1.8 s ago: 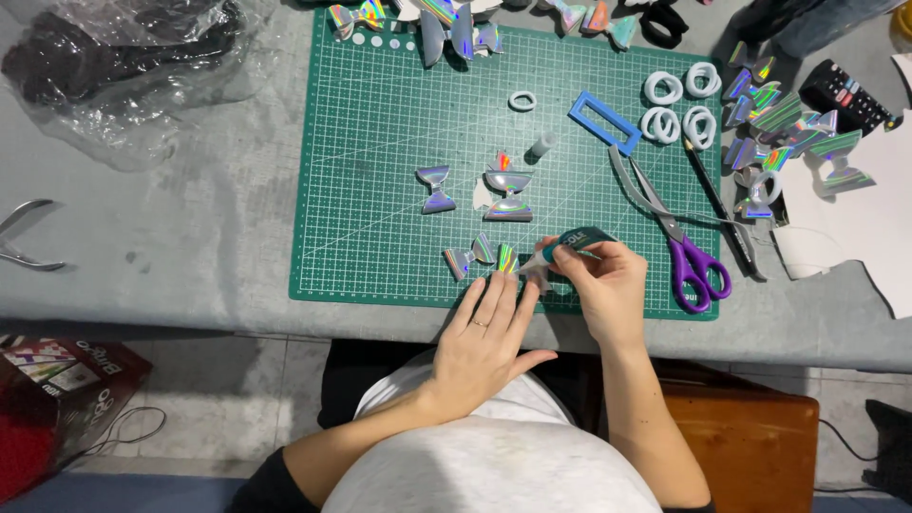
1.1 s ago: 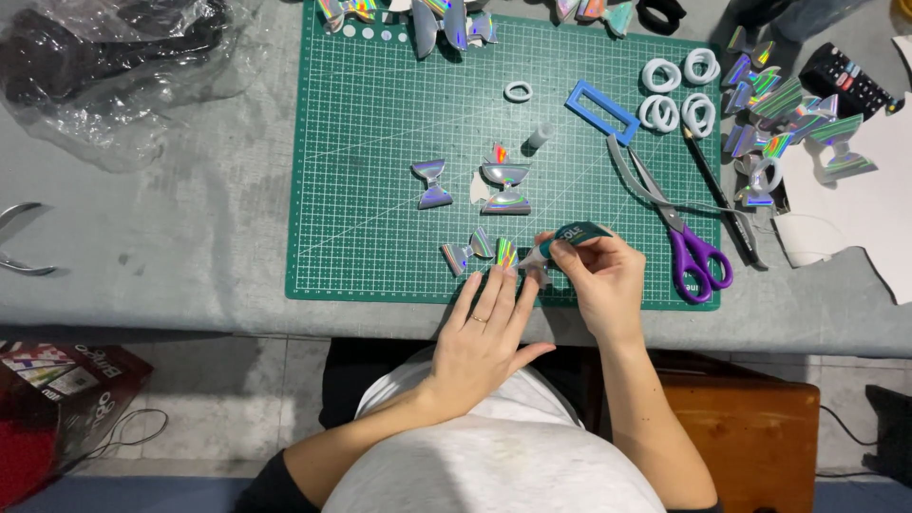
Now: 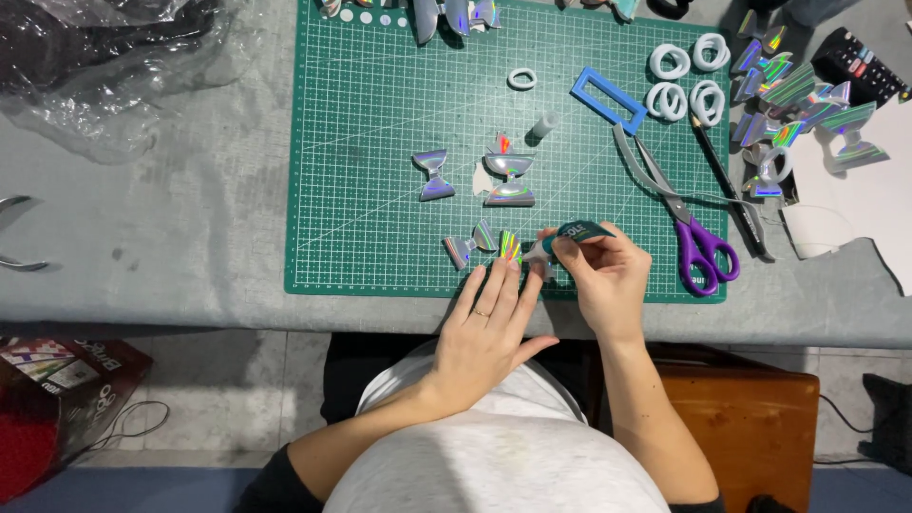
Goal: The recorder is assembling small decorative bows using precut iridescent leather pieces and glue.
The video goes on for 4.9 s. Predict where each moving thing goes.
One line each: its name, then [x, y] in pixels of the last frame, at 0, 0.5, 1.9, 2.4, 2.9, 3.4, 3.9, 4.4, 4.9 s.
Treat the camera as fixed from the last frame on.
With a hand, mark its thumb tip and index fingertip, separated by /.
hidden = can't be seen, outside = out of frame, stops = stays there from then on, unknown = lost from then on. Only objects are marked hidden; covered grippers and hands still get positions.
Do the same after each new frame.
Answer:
teal glue tube: [570, 237] [577, 238] [580, 240] [580, 240] [608, 201] [590, 204] stops
small iridescent bow piece: [469, 245] [469, 245] [469, 245] [469, 245] [469, 245] [480, 245] [533, 265] stops
left hand: [553, 340]/[532, 272] [553, 340]/[533, 273] [551, 341]/[532, 272] [551, 342]/[532, 272] [512, 313]/[486, 264] [468, 271]/[460, 234] [522, 293]/[524, 267] stops
right hand: [559, 239]/[556, 235] [564, 241]/[563, 235] [569, 244]/[570, 239] [571, 243]/[573, 240] [612, 204]/[621, 184] [600, 222]/[615, 197] [557, 290]/[558, 262] [554, 289]/[557, 266] [553, 287]/[550, 266]

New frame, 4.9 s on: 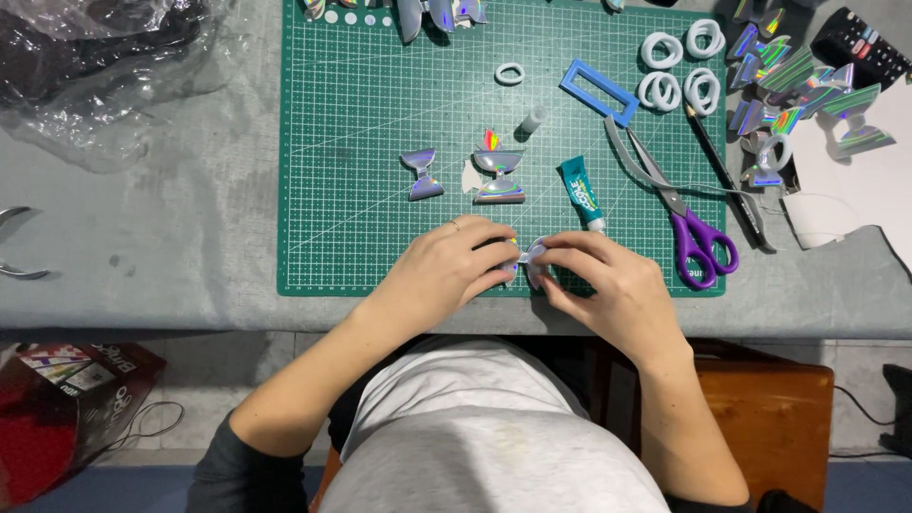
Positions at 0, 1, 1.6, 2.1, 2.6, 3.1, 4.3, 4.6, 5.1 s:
left hand: [510, 281]/[512, 255] [512, 279]/[512, 256] [513, 282]/[516, 252] [513, 285]/[515, 257] [514, 282]/[515, 255] [510, 279]/[515, 257] [510, 283]/[515, 258] [502, 277]/[514, 259] [491, 280]/[514, 258]

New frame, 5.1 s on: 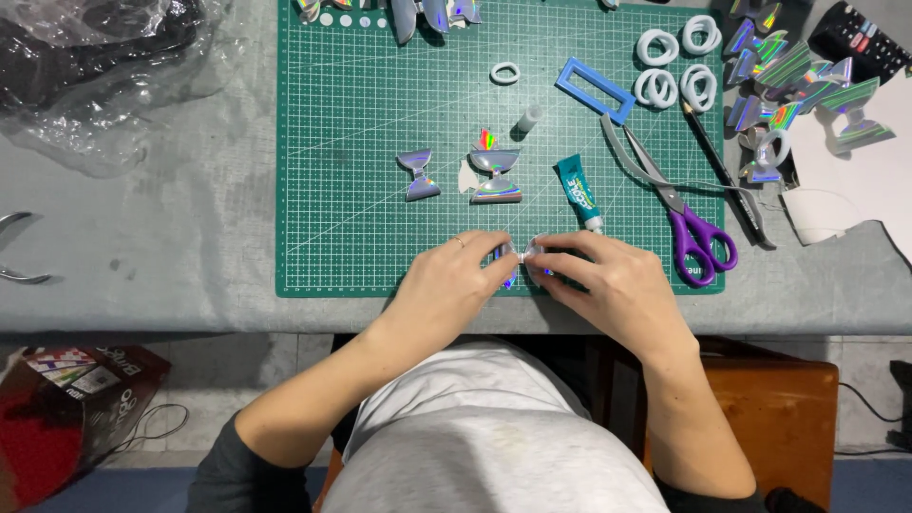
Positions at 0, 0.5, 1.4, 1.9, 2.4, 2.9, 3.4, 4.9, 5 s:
left hand: [490, 278]/[512, 256] [490, 280]/[514, 255] [487, 301]/[510, 252] [511, 318]/[510, 248] [514, 330]/[509, 252] [509, 334]/[509, 254] [508, 334]/[510, 253] stops
right hand: [542, 279]/[532, 256] [542, 280]/[537, 261] [534, 299]/[530, 264] [523, 338]/[530, 249] stops

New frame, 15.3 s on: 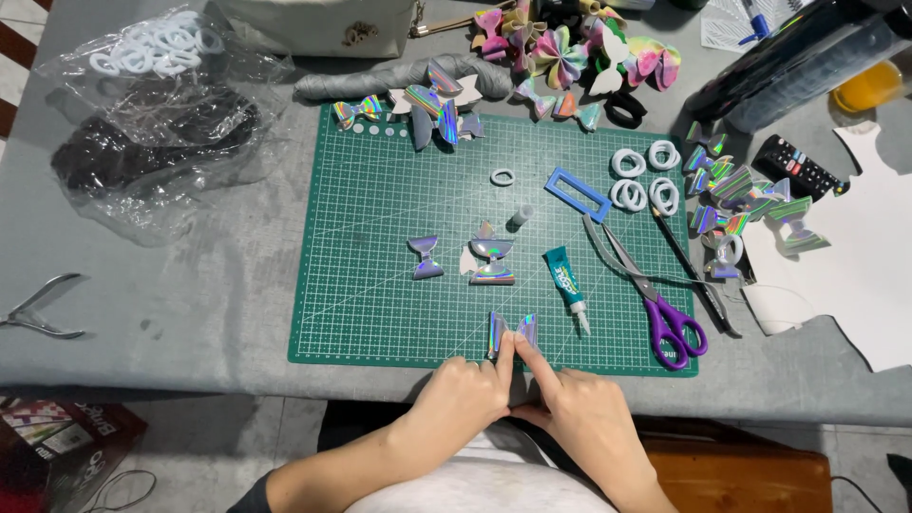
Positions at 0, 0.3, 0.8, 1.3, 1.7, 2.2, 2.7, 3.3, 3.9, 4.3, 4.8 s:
left hand: [499, 414]/[504, 337] [500, 414]/[504, 336] [494, 393]/[504, 336] [500, 409]/[504, 335] [499, 399]/[504, 334] [488, 388]/[503, 335] [502, 419]/[504, 333] stops

